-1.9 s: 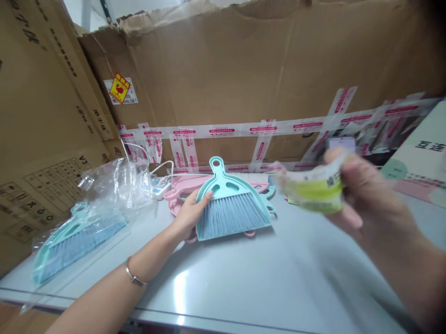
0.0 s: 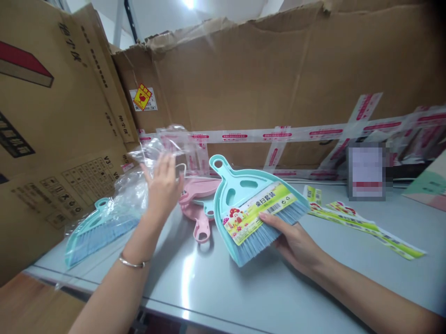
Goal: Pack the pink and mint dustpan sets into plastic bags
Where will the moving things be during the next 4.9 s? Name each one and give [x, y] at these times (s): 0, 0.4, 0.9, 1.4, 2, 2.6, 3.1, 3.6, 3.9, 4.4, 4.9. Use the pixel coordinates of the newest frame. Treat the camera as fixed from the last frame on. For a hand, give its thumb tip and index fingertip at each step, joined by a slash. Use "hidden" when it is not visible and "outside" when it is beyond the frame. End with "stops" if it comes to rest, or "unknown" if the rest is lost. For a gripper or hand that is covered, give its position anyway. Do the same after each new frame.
mint dustpan and brush set: [254, 212] [249, 220] [255, 214] [255, 208] [248, 203] [243, 203] [241, 190] [245, 191] [248, 192] [251, 195] [249, 199]
green and white paper label: [258, 212] [251, 217] [258, 208] [256, 209] [248, 201] [243, 198] [239, 185] [246, 191] [250, 193] [251, 194] [249, 199]
clear plastic bag: [167, 153] [224, 167] [241, 177] [239, 174] [239, 179] [239, 185] [237, 181] [245, 188] [247, 192] [250, 195] [248, 199]
left hand: [182, 174]/[177, 155] [209, 195]/[218, 180] [230, 219]/[250, 206] [222, 187]/[229, 189] [234, 214]/[233, 198] [225, 197]/[228, 197] [235, 217]/[225, 181] [233, 206]/[231, 198] [234, 208]/[232, 195] [225, 199]/[227, 215] [231, 218]/[231, 223]
right hand: [258, 212]/[255, 200] [252, 216]/[250, 206] [253, 211]/[254, 200] [256, 209]/[257, 200] [274, 190]/[271, 193] [267, 199]/[261, 199] [263, 204]/[264, 201] [258, 210]/[255, 199] [257, 208]/[259, 215] [261, 203]/[276, 223] [255, 221]/[279, 253]

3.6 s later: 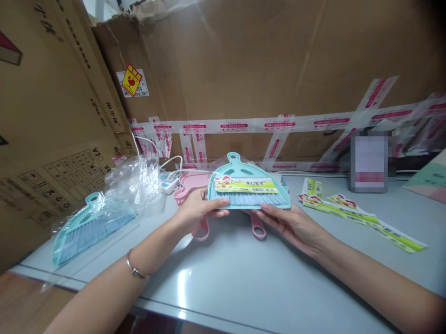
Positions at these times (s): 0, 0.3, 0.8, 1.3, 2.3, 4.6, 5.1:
mint dustpan and brush set: [245, 186] [248, 187] [251, 189] [249, 194] [245, 198] hidden outside
green and white paper label: [246, 186] [250, 187] [252, 188] [249, 194] [247, 199] hidden outside
clear plastic bag: [245, 182] [248, 187] [251, 189] [249, 194] [245, 198] hidden outside
left hand: [232, 201]/[230, 192] [233, 204]/[231, 190] [223, 193]/[225, 210] [229, 214]/[230, 218] [226, 202]/[226, 208] [186, 174]/[191, 181] [185, 178]/[182, 180]
right hand: [260, 205]/[255, 194] [258, 203]/[260, 210] [262, 197]/[278, 219] [256, 217]/[281, 250] [267, 209]/[273, 215] unknown

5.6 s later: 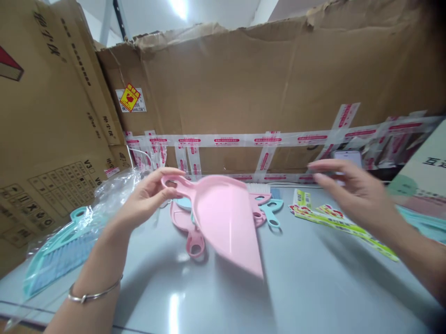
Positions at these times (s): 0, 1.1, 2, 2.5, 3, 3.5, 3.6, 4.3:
pink dustpan: [224, 219] [241, 230] [241, 231] [241, 232] [235, 238] [244, 235] [244, 236] [242, 240]
pink brush with white bristles: [260, 196] [260, 196] [259, 189] [313, 164] [254, 229] [249, 235] [249, 235] [245, 239]
left hand: [180, 188]/[184, 175] [222, 211]/[228, 202] [226, 211]/[228, 205] [226, 211]/[228, 207] [232, 216]/[232, 204] [233, 220]/[231, 207] [234, 222]/[233, 209] [232, 223]/[234, 212]
right hand: [314, 175]/[309, 168] [259, 196]/[254, 190] [270, 191]/[267, 190] [328, 150]/[336, 153] [248, 198]/[250, 201] [244, 199]/[246, 187] [241, 195]/[245, 183] [234, 190]/[232, 196]

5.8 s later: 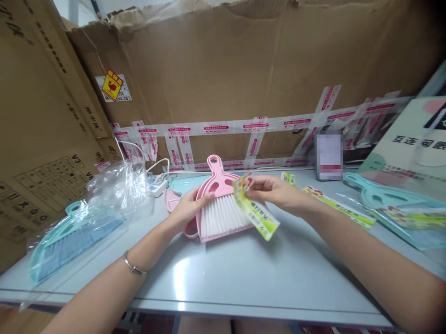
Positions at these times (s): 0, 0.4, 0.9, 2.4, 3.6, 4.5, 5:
pink dustpan: [227, 206] [225, 205] [231, 210] [236, 191] [245, 204] [241, 194] [245, 190]
pink brush with white bristles: [224, 199] [221, 198] [225, 192] [232, 185] [240, 195] [238, 188] [241, 184]
green and white paper label: [254, 210] [239, 194] [229, 215] [243, 187] [249, 197] [248, 202] [245, 201]
clear plastic bag: [117, 186] [117, 186] [117, 186] hidden [222, 168] [224, 168] [231, 170]
right hand: [245, 195]/[249, 192] [240, 184]/[243, 185] [233, 203]/[230, 206] [238, 191]/[241, 187] [242, 202]/[240, 196] [244, 204]/[246, 188] [247, 197]/[246, 186]

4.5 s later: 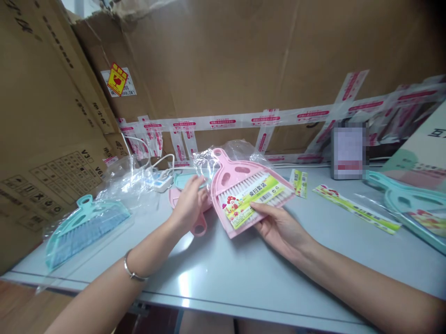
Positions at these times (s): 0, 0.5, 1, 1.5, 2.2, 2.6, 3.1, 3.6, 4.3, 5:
pink dustpan: [247, 192] [251, 187] [239, 185] [239, 191] [236, 188] [236, 183] [236, 174] [236, 173] [235, 182] [235, 185]
pink brush with white bristles: [243, 186] [247, 181] [237, 178] [237, 185] [235, 182] [235, 180] [236, 171] [235, 170] [234, 178] [234, 178]
green and white paper label: [254, 200] [251, 199] [241, 196] [238, 195] [235, 191] [235, 209] [236, 212] [238, 209] [236, 198] [237, 193]
clear plastic bag: [229, 164] [236, 166] [231, 163] [233, 177] [234, 182] [234, 177] [233, 167] [231, 165] [232, 177] [231, 180]
left hand: [203, 176]/[205, 173] [238, 205]/[230, 187] [223, 200]/[220, 182] [221, 191]/[219, 188] [222, 194]/[214, 188] [223, 200]/[213, 189] [223, 203]/[225, 199] [221, 191]/[224, 194] [221, 190]/[224, 190] [221, 191]/[225, 188]
right hand: [250, 202]/[252, 185] [252, 195]/[252, 183] [262, 184]/[258, 182] [257, 189]/[252, 189] [258, 195]/[255, 191] [258, 190]/[251, 182] [259, 188]/[259, 177] [258, 189]/[258, 177] [253, 192]/[252, 187] [253, 191]/[250, 190]

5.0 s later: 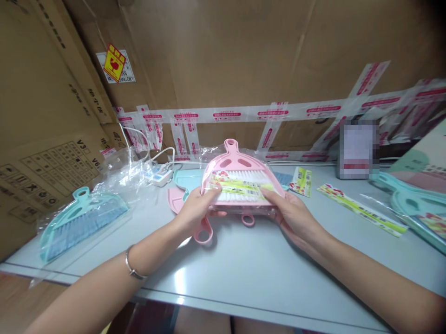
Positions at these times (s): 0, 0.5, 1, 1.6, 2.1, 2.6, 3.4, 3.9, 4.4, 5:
pink dustpan: [239, 181] [238, 176] [240, 176] [248, 163] [237, 171] [239, 170] hidden hidden outside outside
pink brush with white bristles: [238, 174] [237, 170] [239, 170] [246, 156] [237, 164] [240, 164] hidden hidden outside outside
green and white paper label: [240, 189] [238, 183] [240, 177] [249, 167] [236, 174] [238, 183] hidden hidden outside outside
clear plastic bag: [237, 176] [236, 176] [240, 181] [247, 172] [235, 171] [238, 172] hidden hidden outside outside
mint dustpan: [188, 179] [188, 179] [188, 179] [188, 179] [188, 179] [188, 179] [188, 179] [203, 175] [197, 176] [241, 215]
left hand: [224, 188]/[228, 184] [220, 184]/[223, 183] [225, 188]/[225, 194] [230, 220]/[229, 167] [213, 179]/[215, 184] [217, 183]/[196, 150] [207, 172]/[212, 186] [206, 179]/[205, 186] [182, 189]/[186, 187] [193, 176]/[196, 183]
right hand: [258, 188]/[254, 187] [259, 189]/[252, 184] [256, 193]/[252, 188] [271, 185]/[272, 193] [257, 226]/[274, 161] [266, 187]/[264, 173] unknown

